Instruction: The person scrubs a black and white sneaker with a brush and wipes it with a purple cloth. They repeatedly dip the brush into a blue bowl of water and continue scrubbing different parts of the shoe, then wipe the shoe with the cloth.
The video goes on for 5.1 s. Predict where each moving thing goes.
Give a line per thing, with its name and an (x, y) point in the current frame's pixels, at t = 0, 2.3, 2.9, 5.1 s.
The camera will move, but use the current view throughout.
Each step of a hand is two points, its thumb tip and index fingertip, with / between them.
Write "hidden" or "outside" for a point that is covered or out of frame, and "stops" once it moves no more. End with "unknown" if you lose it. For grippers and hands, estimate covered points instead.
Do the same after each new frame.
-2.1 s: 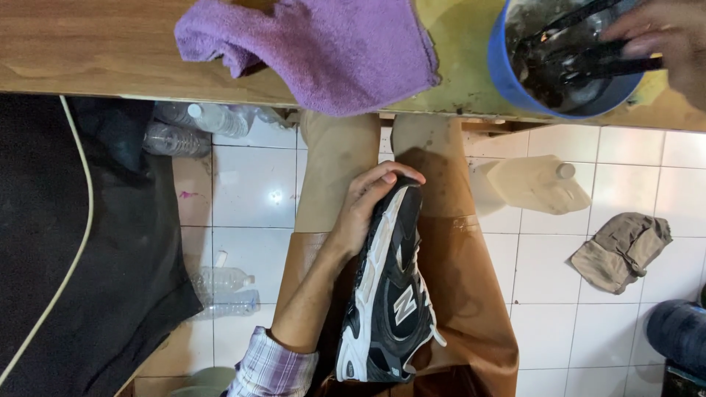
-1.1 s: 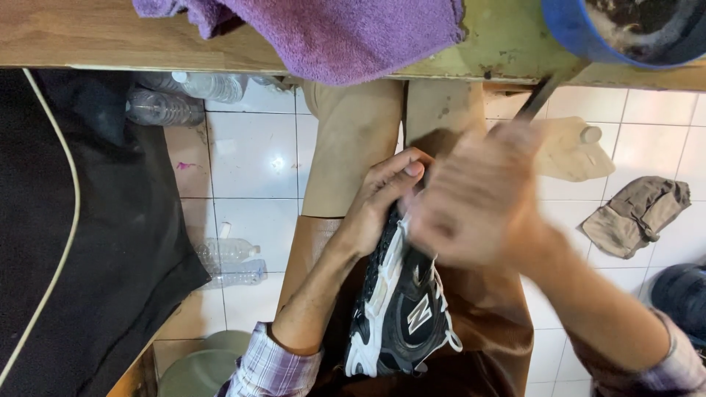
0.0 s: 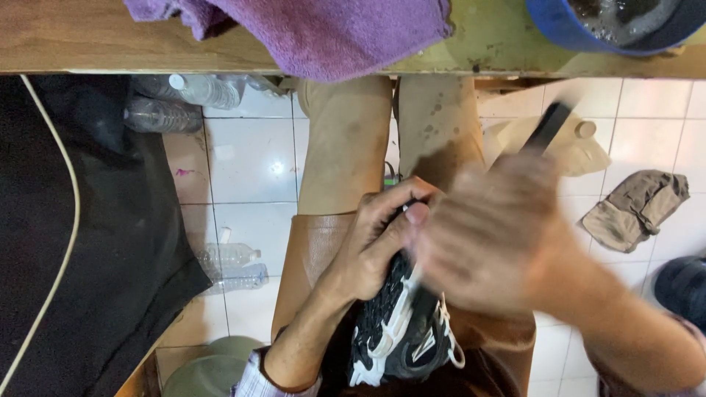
black and white sneaker: (402, 314) (397, 303) (402, 295) (421, 300)
black scrubbing brush: (491, 204) (464, 175) (504, 236) (473, 171)
left hand: (426, 204)/(445, 216) (404, 172)/(425, 187) (406, 176)/(428, 189) (420, 171)/(443, 175)
right hand: (418, 215)/(451, 251) (394, 199)/(423, 228) (445, 188)/(479, 233) (398, 207)/(412, 226)

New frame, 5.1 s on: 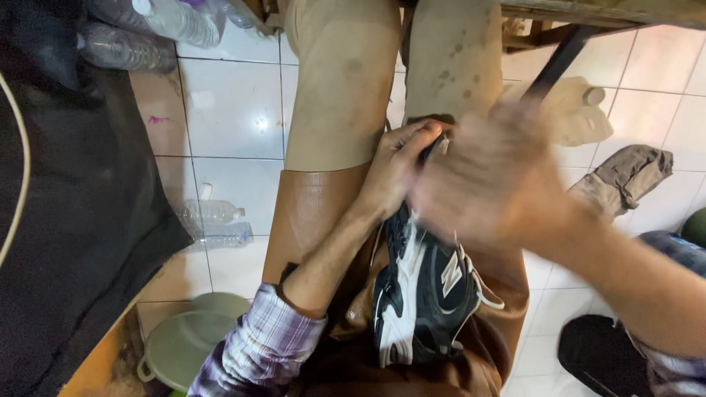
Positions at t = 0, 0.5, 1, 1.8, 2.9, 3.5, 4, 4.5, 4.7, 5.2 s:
black and white sneaker: (426, 270) (428, 263) (425, 271) (442, 291) (422, 236) (425, 226) (414, 235) (413, 266) (414, 257) (416, 256)
black scrubbing brush: (510, 127) (516, 132) (507, 131) (567, 155) (470, 238) (457, 243) (448, 246) (466, 228) (448, 265) (482, 243)
left hand: (435, 129)/(459, 135) (437, 129)/(458, 139) (434, 130)/(448, 157) (469, 158)/(496, 161) (433, 137)/(455, 155) (432, 141)/(449, 158) (430, 138)/(450, 156) stops
right hand: (414, 167)/(429, 190) (428, 161)/(466, 190) (433, 147)/(457, 182) (467, 159)/(504, 202) (393, 259)/(412, 269) (372, 275)/(389, 278) (396, 274)/(385, 277) (401, 267)/(398, 279) (398, 289)/(407, 293) (412, 257)/(428, 273)

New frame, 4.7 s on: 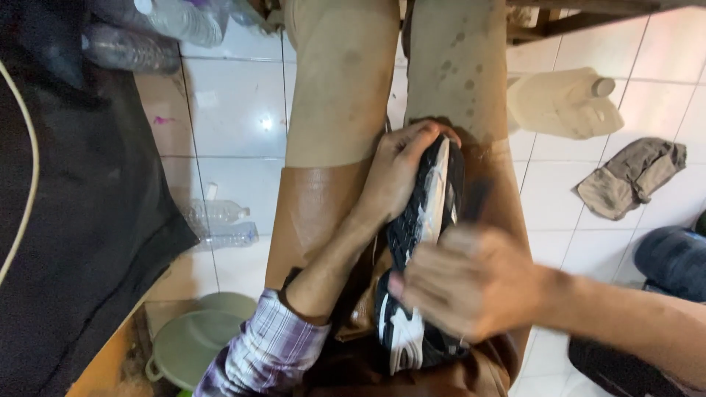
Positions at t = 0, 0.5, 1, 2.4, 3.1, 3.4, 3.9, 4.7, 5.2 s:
black and white sneaker: (419, 248) (422, 246) (419, 244) (424, 233) (434, 218) (432, 238) (438, 217) (425, 246) (429, 262)
black scrubbing brush: (455, 254) (490, 230) (476, 235) (489, 235) (386, 253) (381, 272) (411, 244) (470, 248) (511, 191)
right hand: (403, 279)/(413, 283) (418, 247)/(434, 263) (407, 249)/(432, 267) (426, 240)/(438, 267) (378, 261)/(399, 276) (373, 271)/(410, 284) (406, 254)/(406, 253) (426, 241)/(420, 256) (446, 198)/(472, 233)

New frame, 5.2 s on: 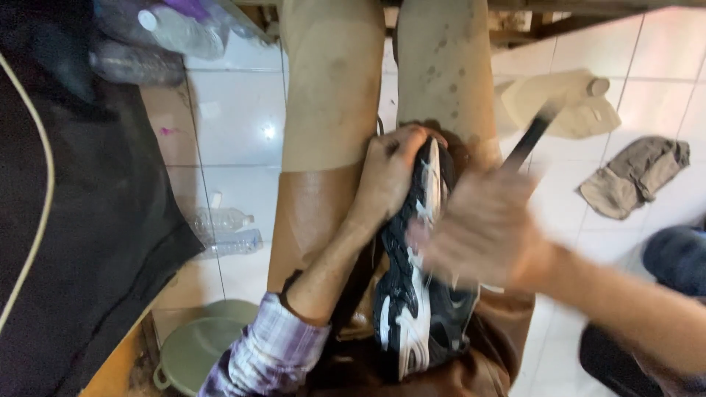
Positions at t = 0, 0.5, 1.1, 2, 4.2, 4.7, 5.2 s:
black and white sneaker: (419, 265) (423, 272) (448, 280) (418, 251) (422, 266) (406, 258) (362, 264)
black scrubbing brush: (491, 193) (502, 145) (579, 121) (487, 225) (473, 241) outside outside
purple cloth: hidden hidden outside outside outside outside (368, 59)
left hand: (423, 135)/(444, 148) (422, 137)/(443, 148) (461, 154)/(487, 159) (417, 148)/(440, 161) (417, 149)/(439, 160) (356, 121)/(394, 130) (281, 120)/(328, 119)
right hand: (430, 201)/(457, 234) (426, 168)/(453, 198) (497, 122)/(536, 164) (404, 240)/(431, 268) (445, 219)/(448, 240) outside unknown

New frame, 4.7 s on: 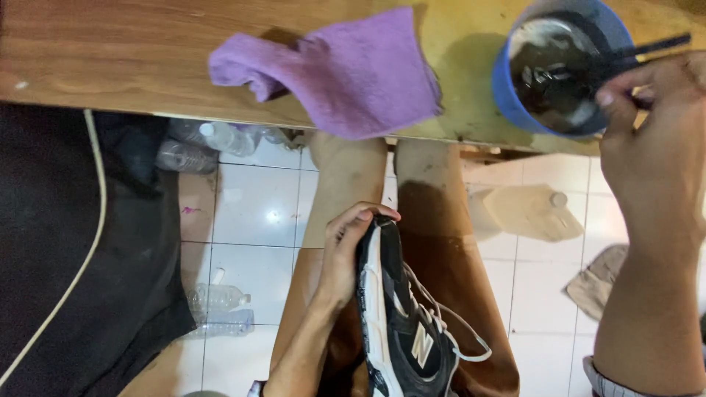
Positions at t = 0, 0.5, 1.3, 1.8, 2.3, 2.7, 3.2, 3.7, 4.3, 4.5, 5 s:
black and white sneaker: (403, 314) (369, 315) (368, 308) (378, 264) (388, 290) (381, 269) (387, 278) (386, 278) (382, 280) (380, 281) (409, 284)
black scrubbing brush: (609, 90) (585, 86) stops
purple cloth: (347, 75) (367, 137) (395, 226) (419, 312) (475, 365) (409, 301) (439, 325) (435, 315) (424, 253) (425, 244) (446, 149)
left hand: (370, 209)/(395, 218) (321, 205)/(351, 207) (367, 210)/(378, 191) (369, 204)/(385, 195) (365, 201)/(380, 192) (362, 195)/(379, 194) (370, 199)/(386, 200) (364, 200)/(383, 202) (368, 203)/(388, 203) (368, 204)/(387, 204) (387, 250)/(422, 238)

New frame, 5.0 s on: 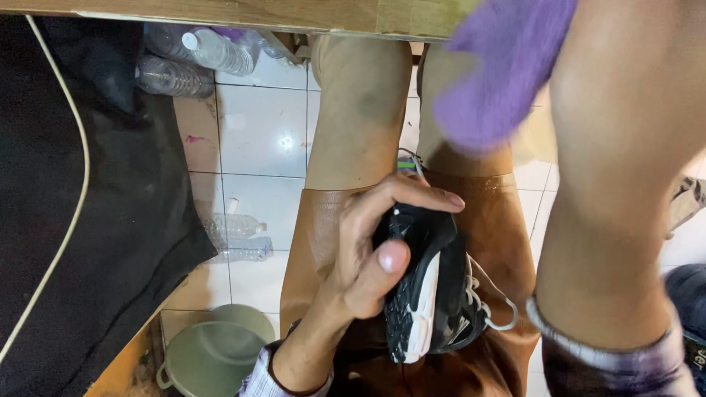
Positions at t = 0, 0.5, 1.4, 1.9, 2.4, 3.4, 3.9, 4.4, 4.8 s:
black and white sneaker: (430, 285) (430, 312) (454, 313) (452, 307) (435, 340) (455, 317) (446, 324) (429, 336) (448, 303)
black scrubbing brush: hidden outside hidden outside (569, 215) (622, 192) (623, 206) (581, 212) (592, 178)
purple cloth: (505, 66) (471, 60) stops
left hand: (398, 247)/(450, 206) (422, 280)/(437, 230) (450, 182)/(472, 252) (454, 192)/(494, 264) (454, 215)/(439, 263) (461, 206)/(448, 252) (462, 205)/(452, 251) (454, 198)/(422, 241) (457, 198)/(450, 243)

